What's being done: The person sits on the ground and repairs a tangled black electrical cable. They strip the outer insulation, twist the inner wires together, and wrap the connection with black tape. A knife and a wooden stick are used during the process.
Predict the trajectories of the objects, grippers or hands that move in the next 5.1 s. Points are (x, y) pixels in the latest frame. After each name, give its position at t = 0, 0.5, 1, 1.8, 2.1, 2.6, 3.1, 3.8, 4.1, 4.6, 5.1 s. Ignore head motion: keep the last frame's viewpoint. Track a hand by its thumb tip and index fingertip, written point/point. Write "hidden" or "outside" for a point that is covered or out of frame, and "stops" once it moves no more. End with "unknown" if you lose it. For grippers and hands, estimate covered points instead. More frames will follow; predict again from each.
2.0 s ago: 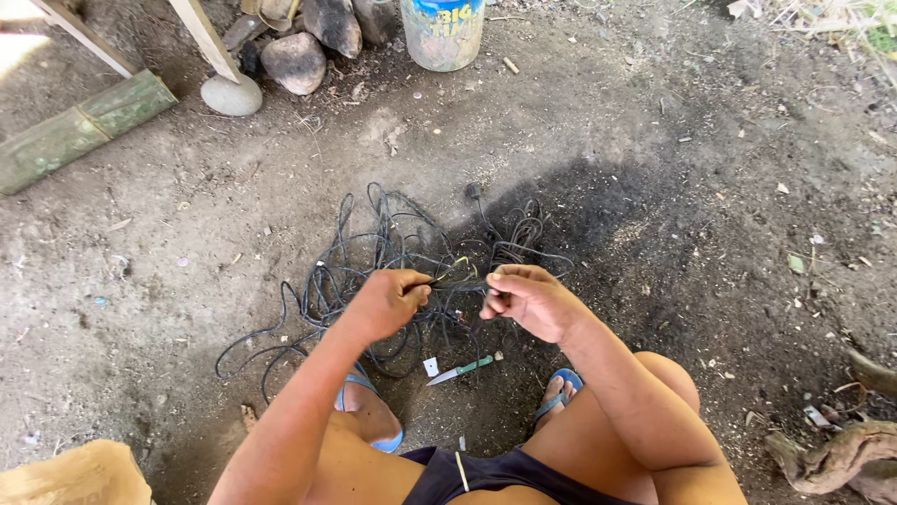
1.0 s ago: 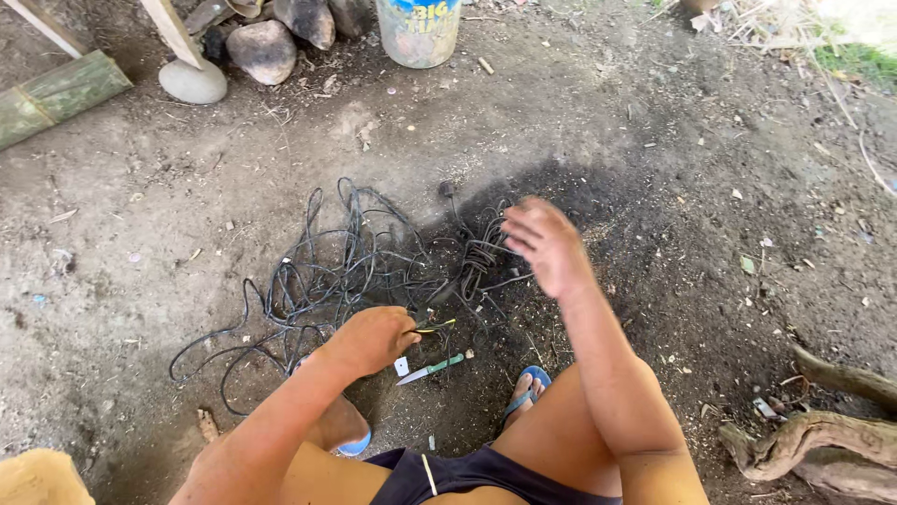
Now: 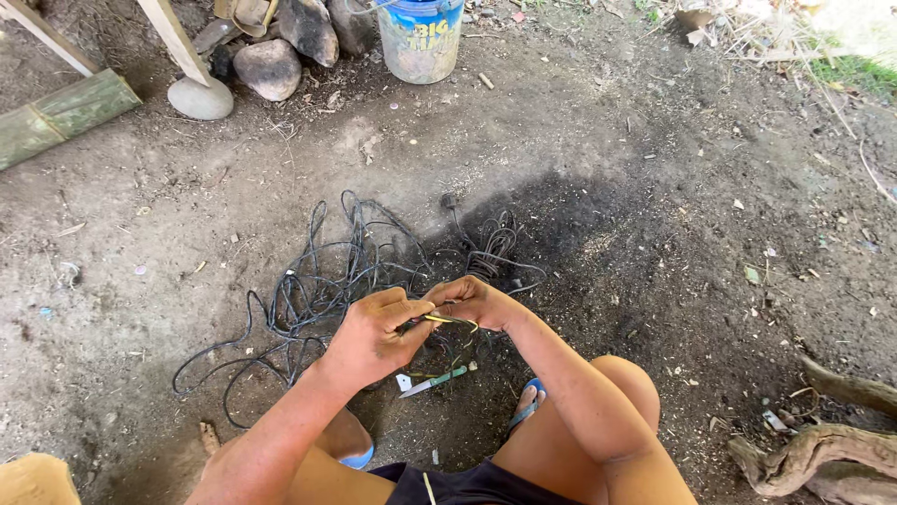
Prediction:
tangled black cable with yellow inner wire: (336, 283) (325, 285) (308, 284) (341, 301) (340, 289) (327, 292) (326, 288) (342, 288) (353, 296) (337, 300) (338, 304)
black rubbery tape strip: (428, 311) (410, 304) (400, 294) (400, 310) (441, 283) (487, 291) (467, 323) (397, 309) (385, 306) (366, 296) (398, 308)
left hand: (428, 324)/(431, 307) (405, 291)/(395, 296) (390, 260)/(388, 265) (364, 273)/(363, 286) (380, 296)/(382, 297) (467, 384)/(444, 377) (414, 321)/(401, 326) (384, 282)/(375, 289) (344, 256)/(337, 255) (273, 245)/(283, 250) (292, 257)/(296, 261)
right hand: (435, 317)/(422, 312) (426, 325)/(425, 309) (412, 318)/(405, 318) (440, 333)/(432, 339) (506, 276)/(497, 278) (501, 230)/(487, 237) (473, 239)/(472, 239) (406, 323)/(403, 321) (409, 334)/(412, 338) (438, 336)/(444, 341) (490, 338)/(501, 354)

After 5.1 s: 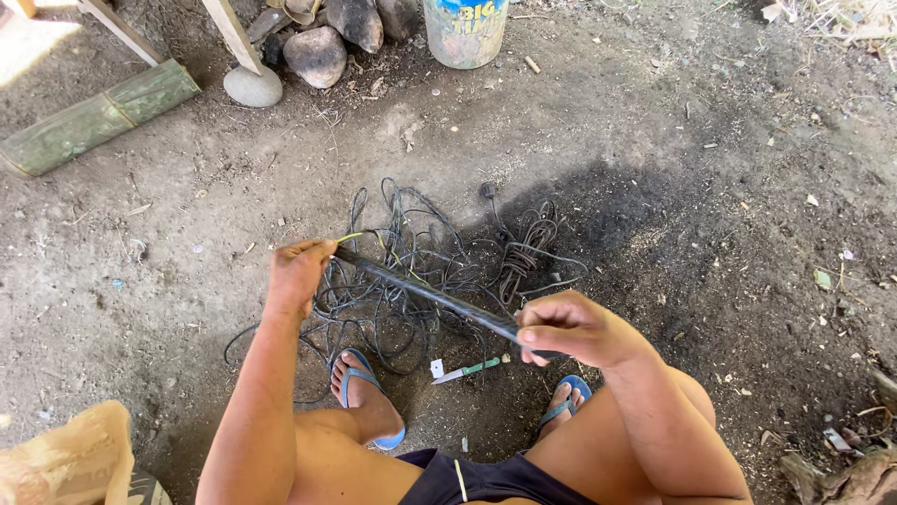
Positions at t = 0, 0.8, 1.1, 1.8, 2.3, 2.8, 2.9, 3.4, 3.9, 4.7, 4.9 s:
tangled black cable with yellow inner wire: (376, 289) (377, 280) (380, 271) (386, 287) (380, 289) (380, 288) (379, 291) (382, 278) (379, 284) (384, 276) (384, 274)
black rubbery tape strip: (435, 297) (555, 291) (550, 323) (438, 295) (419, 305) (418, 280) (429, 285) (594, 263) (642, 288) (505, 261) (467, 279)
left hand: (334, 242)/(338, 246) (509, 375)/(482, 374) (471, 313)/(467, 283) (434, 264)/(418, 279) (361, 235)/(362, 247) (314, 231)/(324, 241) (323, 236)/(333, 246) (445, 311)/(451, 304) (482, 373)/(481, 369) (449, 309)/(438, 307) (443, 299)/(429, 308)
right hand: (528, 334)/(538, 352) (625, 189)/(608, 187) (602, 189)/(587, 186) (438, 309)/(440, 303) (458, 353)/(459, 352) (510, 323)/(502, 329) (527, 334)/(517, 333) (774, 226)/(735, 254) (799, 201)/(765, 221) (624, 188)/(612, 195) (517, 257)/(514, 265)

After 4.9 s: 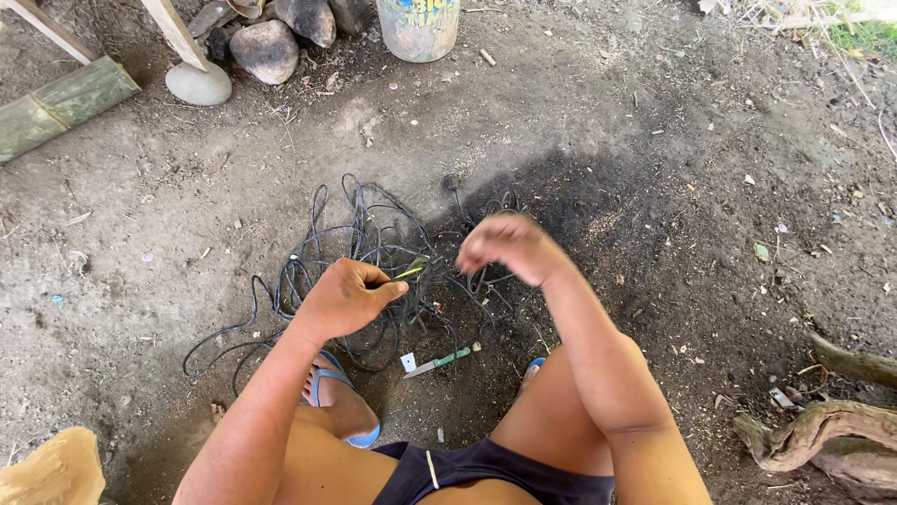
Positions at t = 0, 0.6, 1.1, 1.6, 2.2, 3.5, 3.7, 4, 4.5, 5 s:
tangled black cable with yellow inner wire: (342, 267) (343, 266) (339, 270) (345, 284) (357, 282) (343, 276) (345, 270) (354, 268) (349, 265) (357, 264)
black rubbery tape strip: (426, 267) (401, 286) (401, 310) (387, 289) (476, 261) (521, 268) (434, 305) (407, 290) (417, 283) (443, 259)
left hand: (403, 288)/(390, 298) (389, 281)/(376, 293) (397, 291)/(387, 295) (325, 235)/(325, 248) (377, 277)/(378, 278) (446, 355)/(456, 340) (422, 314)/(417, 302) (393, 275)/(384, 277) (398, 276)/(389, 284) (393, 271)/(387, 276)
right hand: (475, 242)/(472, 250) (406, 325)/(406, 290) (405, 335)/(418, 316) (431, 328)/(442, 336) (563, 258)/(554, 268) (642, 170)/(589, 174) (658, 163)/(621, 153) (472, 249)/(461, 249) (419, 294)/(408, 272) (456, 254)/(448, 243)

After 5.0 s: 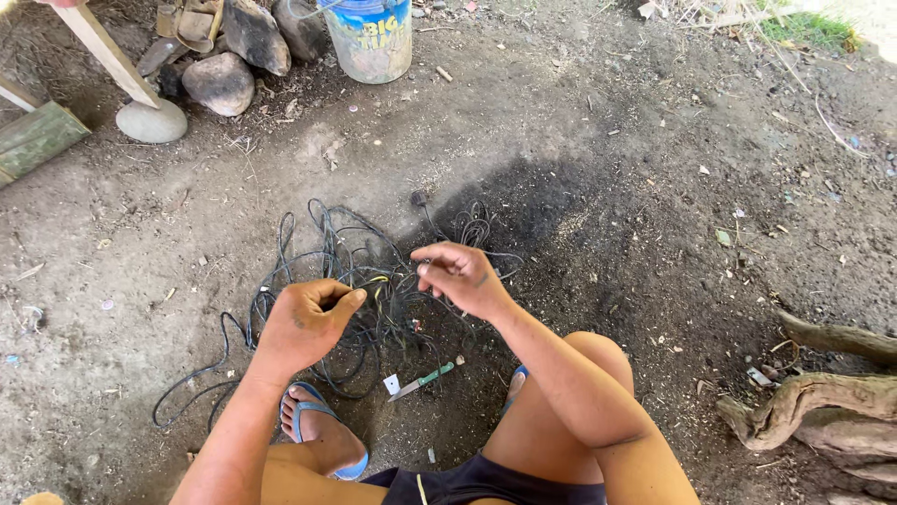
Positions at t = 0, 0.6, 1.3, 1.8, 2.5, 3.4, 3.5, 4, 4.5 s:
tangled black cable with yellow inner wire: (320, 292) (321, 290) (314, 291) (311, 295) (317, 311) (310, 311) (311, 310) (314, 308) (315, 304)
black rubbery tape strip: (409, 278) (399, 290) (378, 303) (366, 325) (346, 318) (331, 289) (336, 285) (344, 290) (301, 323)
left hand: (358, 295)/(353, 300) (357, 312)/(349, 319) (370, 314)/(362, 323) (353, 304)/(348, 312) (302, 278)/(305, 300) (209, 245)/(215, 250) (206, 245)/(211, 250) (202, 243)/(211, 247) (264, 276)/(272, 276)
right hand: (423, 271)/(413, 261) (415, 286)/(413, 283) (400, 319)/(373, 303) (384, 334)/(376, 328) (388, 340)/(378, 332) (434, 327)/(433, 329) (447, 317)/(447, 319) (476, 330)/(477, 331) (436, 355)/(440, 355)

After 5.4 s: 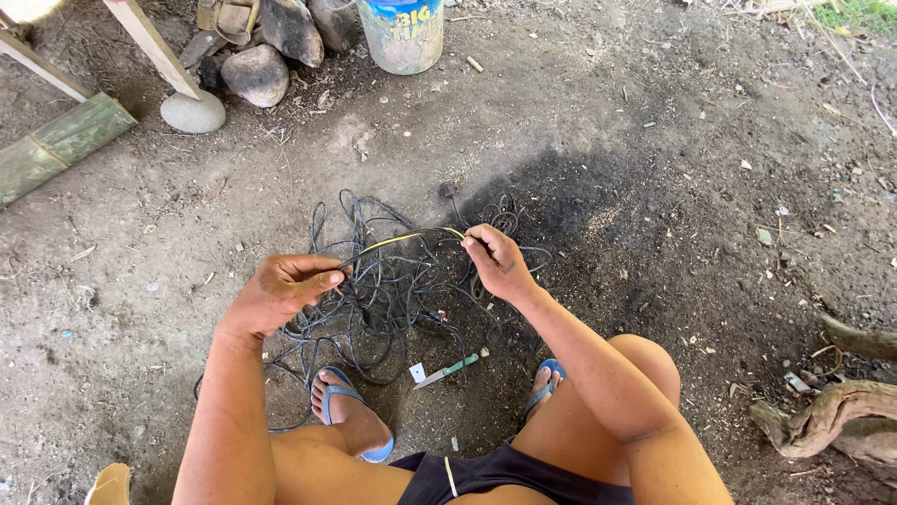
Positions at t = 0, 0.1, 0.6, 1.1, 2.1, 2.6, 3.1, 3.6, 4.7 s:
tangled black cable with yellow inner wire: (364, 292) (366, 291) (369, 290) (375, 299) (359, 297) (356, 294) (351, 296) (341, 287) (338, 283)
black rubbery tape strip: (356, 302) (358, 302) (364, 290) (367, 279) (341, 300) (323, 259) (314, 267) (384, 272) (361, 251)
left hand: (339, 280)/(344, 271) (337, 287)/(341, 278) (383, 291)/(386, 259) (390, 266)/(393, 279) (369, 307)/(370, 298) (349, 256)/(345, 253) (341, 269)/(337, 255) (397, 264)/(395, 257) (380, 238)/(378, 228)
right hand: (468, 243)/(466, 245) (474, 244)/(473, 251) (456, 269)/(455, 276) (443, 284)/(448, 269) (427, 296)/(426, 310) (425, 277)/(428, 269) (453, 254)/(453, 274) (443, 270)/(441, 252) (440, 264)/(437, 247)

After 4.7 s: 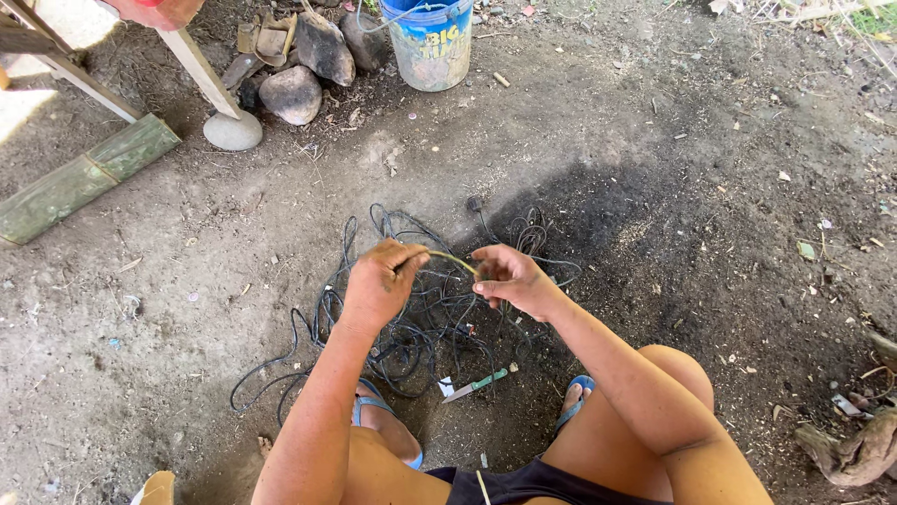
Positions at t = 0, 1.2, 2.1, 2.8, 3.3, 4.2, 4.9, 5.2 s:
black rubbery tape strip: (404, 269) (502, 261) (481, 275) (491, 257) (489, 268) (485, 282) (482, 291) (479, 298)
left hand: (423, 256)/(420, 247) (453, 267)/(455, 271) (467, 288)/(465, 276) (462, 275)/(458, 264) (472, 285)/(470, 267) (471, 295)/(473, 280) (472, 298)/(471, 287) (475, 307)/(475, 298)
right hand: (479, 281)/(475, 264) (519, 236)/(496, 254) (491, 282)/(483, 266) (494, 269)/(491, 284) (491, 279)/(483, 276) (518, 263)/(503, 241) (492, 295)/(492, 284) (490, 305)/(490, 297)

